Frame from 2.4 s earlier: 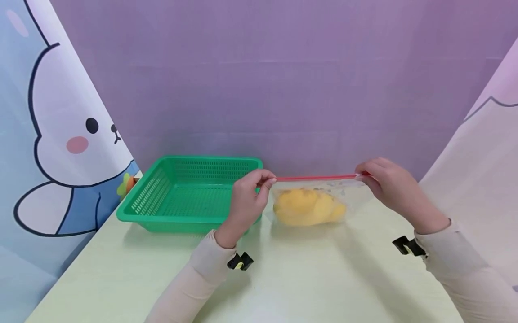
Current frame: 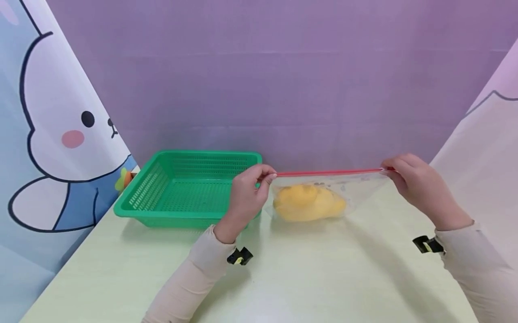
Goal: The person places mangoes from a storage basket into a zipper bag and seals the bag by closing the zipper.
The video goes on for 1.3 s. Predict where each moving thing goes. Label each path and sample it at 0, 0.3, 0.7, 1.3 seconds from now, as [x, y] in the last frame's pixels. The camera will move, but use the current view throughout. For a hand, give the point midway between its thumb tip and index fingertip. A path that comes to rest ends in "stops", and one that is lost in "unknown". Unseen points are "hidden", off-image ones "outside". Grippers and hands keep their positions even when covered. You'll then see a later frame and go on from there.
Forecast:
right hand: [382, 171] [385, 170] [392, 171] [395, 175]

